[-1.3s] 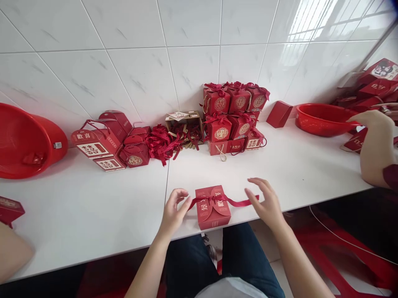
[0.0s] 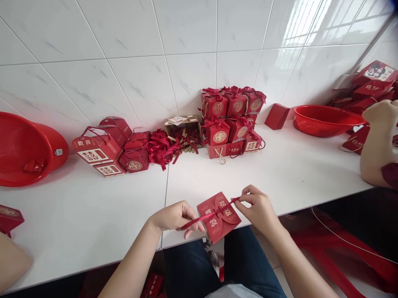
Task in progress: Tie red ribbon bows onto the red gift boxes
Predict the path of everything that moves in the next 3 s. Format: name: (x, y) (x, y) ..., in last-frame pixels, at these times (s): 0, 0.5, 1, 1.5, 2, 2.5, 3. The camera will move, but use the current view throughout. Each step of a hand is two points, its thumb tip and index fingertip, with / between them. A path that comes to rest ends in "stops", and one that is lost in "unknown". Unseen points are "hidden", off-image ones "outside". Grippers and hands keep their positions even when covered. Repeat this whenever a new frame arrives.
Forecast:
square red gift box: (218, 218) (214, 215) (215, 213) (210, 210) stops
red satin ribbon: (216, 212) (215, 206) (215, 204) (209, 201) (209, 202) (207, 202) (202, 200)
left hand: (199, 224)/(200, 232) (204, 208)/(216, 204) (208, 209)/(218, 212) (191, 202)/(194, 207) (192, 197)/(190, 202) (188, 197)/(189, 193) (193, 202)/(195, 202)
right hand: (237, 200)/(237, 208) (215, 209)/(217, 217) (218, 211)/(223, 211) (226, 201)/(228, 203) (228, 203)/(229, 206) (224, 204)/(223, 193) (207, 200)/(206, 202)

